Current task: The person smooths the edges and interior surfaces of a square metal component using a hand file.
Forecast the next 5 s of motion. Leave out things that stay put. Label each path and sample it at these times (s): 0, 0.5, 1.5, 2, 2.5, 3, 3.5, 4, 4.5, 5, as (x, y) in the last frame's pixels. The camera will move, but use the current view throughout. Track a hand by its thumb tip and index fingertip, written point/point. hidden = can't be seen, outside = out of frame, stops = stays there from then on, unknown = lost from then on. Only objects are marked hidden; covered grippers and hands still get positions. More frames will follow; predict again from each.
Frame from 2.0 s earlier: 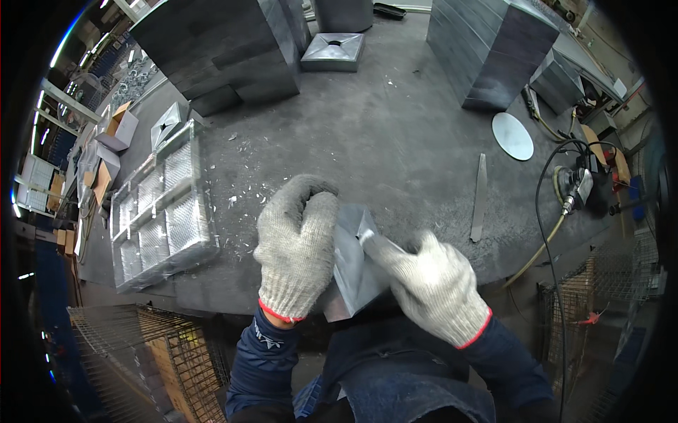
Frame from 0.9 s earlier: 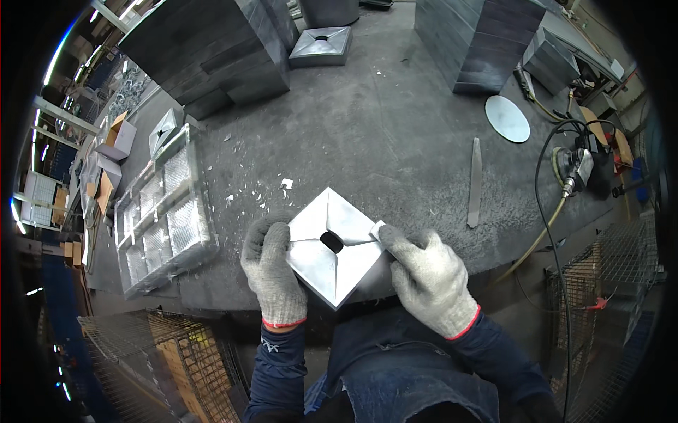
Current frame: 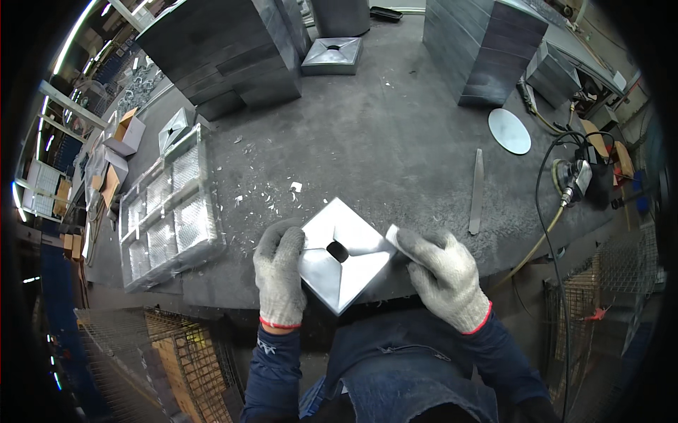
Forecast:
square metal cover with center hole: (339, 254) (332, 281) (345, 248) (342, 265) (340, 271) (350, 262) (341, 252) (337, 260) (336, 257) (334, 254)
white sanding stick: (399, 239) (369, 248) (393, 214) (390, 268) (353, 224) (398, 266) (402, 265) (357, 216) (395, 278) (356, 210)
left hand: (297, 232)/(298, 223) (306, 237)/(316, 233) (339, 207)/(341, 180) (374, 310)/(346, 271) (355, 318)/(339, 273) (331, 308)/(344, 269) (352, 302)/(342, 267) (340, 309)/(338, 269) stops
right hand: (414, 262)/(399, 231) (387, 259)/(366, 244) (398, 237)/(392, 201) (409, 293)/(390, 263) (379, 239)/(356, 226) (421, 285)/(401, 264) (425, 280)/(401, 264) (385, 229)/(364, 219) (414, 295)/(395, 278) (384, 225)/(361, 208)

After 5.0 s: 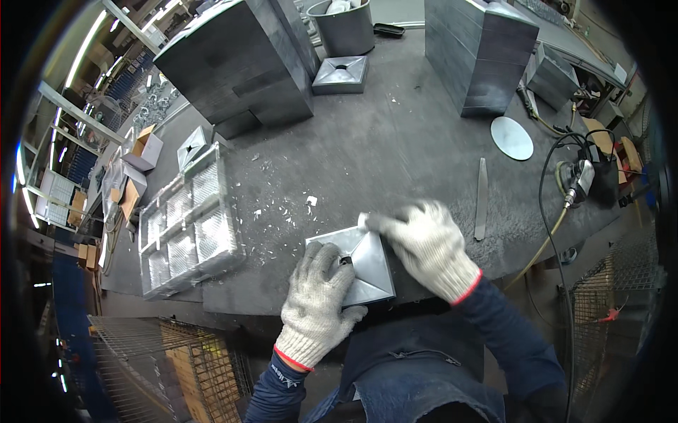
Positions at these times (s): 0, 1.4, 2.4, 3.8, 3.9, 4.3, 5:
square metal cover with center hole: (349, 264) (460, 11) (463, 11) hidden hidden hidden hidden
square metal cover with center hole: (341, 73) hidden (363, 56) (360, 244) (358, 251) (341, 229) (375, 251)
white sanding stick: (368, 221) (400, 243) (415, 227) (432, 177) stops
flat metal hand file: (481, 199) (481, 199) (481, 199) (469, 195) (471, 193) (491, 219) (496, 222)
left hand: (354, 311)/(348, 277) (497, 23)/outside (362, 73)/(340, 61) (316, 248)/(339, 234) (326, 260)/(337, 243) (332, 258)/(333, 234) (373, 308)/(370, 257)
right hand: (394, 234)/(371, 219) (405, 265)/(395, 234) (424, 254)/(415, 223) (484, 227)/(488, 207) (485, 218)/(490, 202) (514, 237)/(515, 228) (499, 235)/(501, 217)

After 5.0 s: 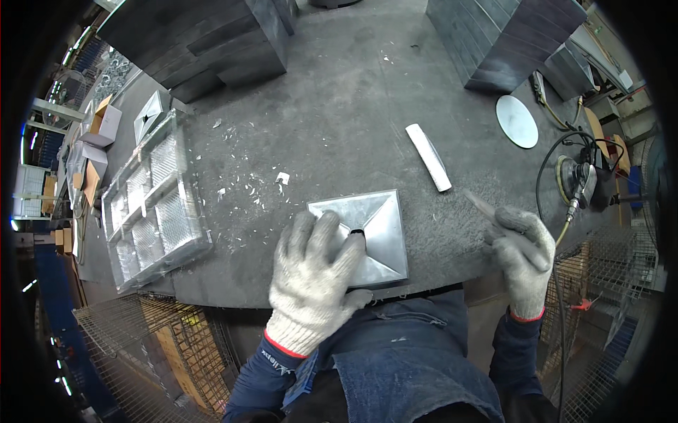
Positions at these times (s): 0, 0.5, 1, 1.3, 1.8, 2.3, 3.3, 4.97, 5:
square metal cover with center hole: (357, 238) (364, 240) (371, 245) (374, 243) (376, 242) (374, 242) (354, 245) stops
flat metal hand file: (495, 219) (493, 246) (405, 277) (387, 266) (389, 256) (397, 262) (443, 247) (432, 263) (432, 262)
left hand: (354, 296)/(352, 246) (361, 303)/(352, 250) (348, 296)/(358, 231) (351, 295)/(362, 231) (355, 282)/(362, 235) (354, 289)/(361, 239) (315, 254)/(339, 231) (313, 264)/(334, 231) (314, 264)/(334, 231)
right hand: (497, 234)/(501, 214) (482, 252)/(486, 230) (418, 320)/(404, 276) (394, 303)/(372, 261) (412, 289)/(392, 257) (413, 284)/(396, 260) (422, 251)/(420, 217) (418, 261)/(410, 241) (418, 261)/(409, 241)

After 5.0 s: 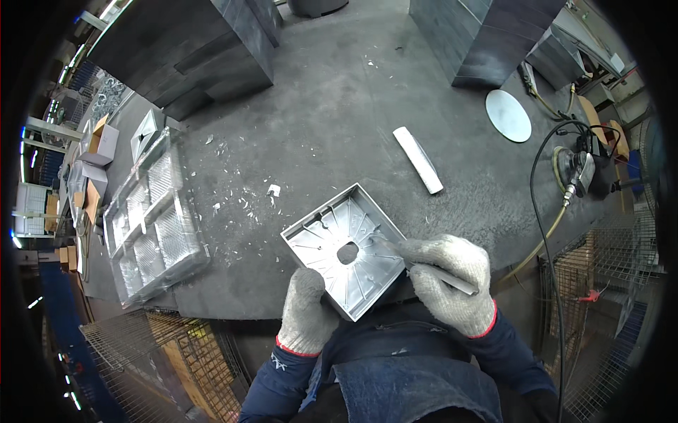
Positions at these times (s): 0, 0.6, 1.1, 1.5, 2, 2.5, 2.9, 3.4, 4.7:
square metal cover with center hole: (347, 252) (348, 252) (349, 252) (350, 254) (349, 253) (349, 249) (343, 259) (362, 279) (359, 277)
flat metal hand file: (426, 266) (426, 269) (422, 263) (421, 264) (411, 282) (419, 274) (451, 264) (441, 288) (434, 294)
left hand: (307, 274)/(329, 240) (308, 276)/(333, 240) (311, 279)/(333, 242) (329, 283)/(329, 245) (311, 280)/(334, 243) (315, 270)/(340, 239) (336, 320)/(324, 280) (385, 333)/(366, 313) (366, 326)/(368, 310)
right hand: (412, 266)/(402, 246) (417, 267)/(404, 247) (417, 262)/(409, 243) (416, 269)/(407, 247) (400, 283)/(388, 266) (407, 289)/(403, 267) (440, 274)/(436, 254) (426, 278)/(419, 269) (421, 287)/(412, 275)

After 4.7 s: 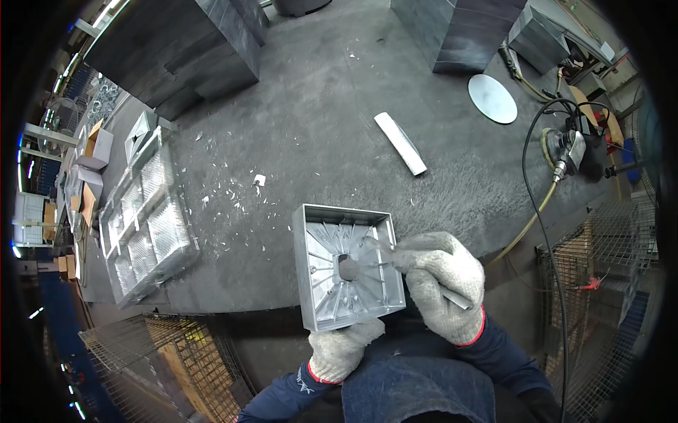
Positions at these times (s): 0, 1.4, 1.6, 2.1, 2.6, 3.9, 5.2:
square metal cover with center hole: (349, 266) (337, 260) (328, 266) (322, 256) (323, 268) stops
flat metal hand file: (422, 275) (425, 270) (431, 285) (403, 266) (378, 236) (386, 252) (363, 260)
left hand: (357, 316)/(359, 300) (342, 306)/(334, 275) (234, 255)/(306, 231) (262, 279)/(309, 244) (262, 257)/(302, 232) (272, 263)/(315, 242) (264, 265)/(322, 240)
right hand: (407, 269)/(396, 255) (411, 268)/(403, 257) (436, 290)/(417, 280) (396, 272)/(383, 260) (363, 232)/(355, 225) (369, 249)/(360, 237) (357, 265)/(344, 257)

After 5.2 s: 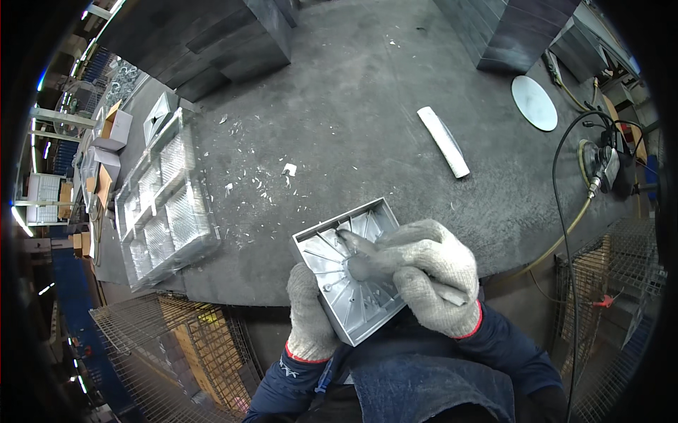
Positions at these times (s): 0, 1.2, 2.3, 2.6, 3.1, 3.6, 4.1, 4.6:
square metal cover with center hole: (355, 270) (353, 267) (348, 266) (341, 267) (339, 272) (344, 274) (346, 272) (345, 268)
flat metal hand file: (400, 266) (396, 269) (405, 261) (404, 261) (370, 254) (370, 251) (371, 264) (372, 272)
left hand: (293, 265)/(353, 237) (289, 264)/(346, 232) (308, 262)/(346, 242) (325, 261)/(318, 226) (333, 272)/(314, 235) (298, 255)/(322, 233) (277, 248)/(323, 231) (276, 246)/(323, 227)
right hand: (393, 271)/(380, 263) (389, 273)/(376, 263) (405, 250)/(392, 248) (393, 255)/(374, 246) (356, 265)/(349, 260) (361, 255)/(354, 248) (355, 267)/(342, 252) (354, 271)/(343, 259)

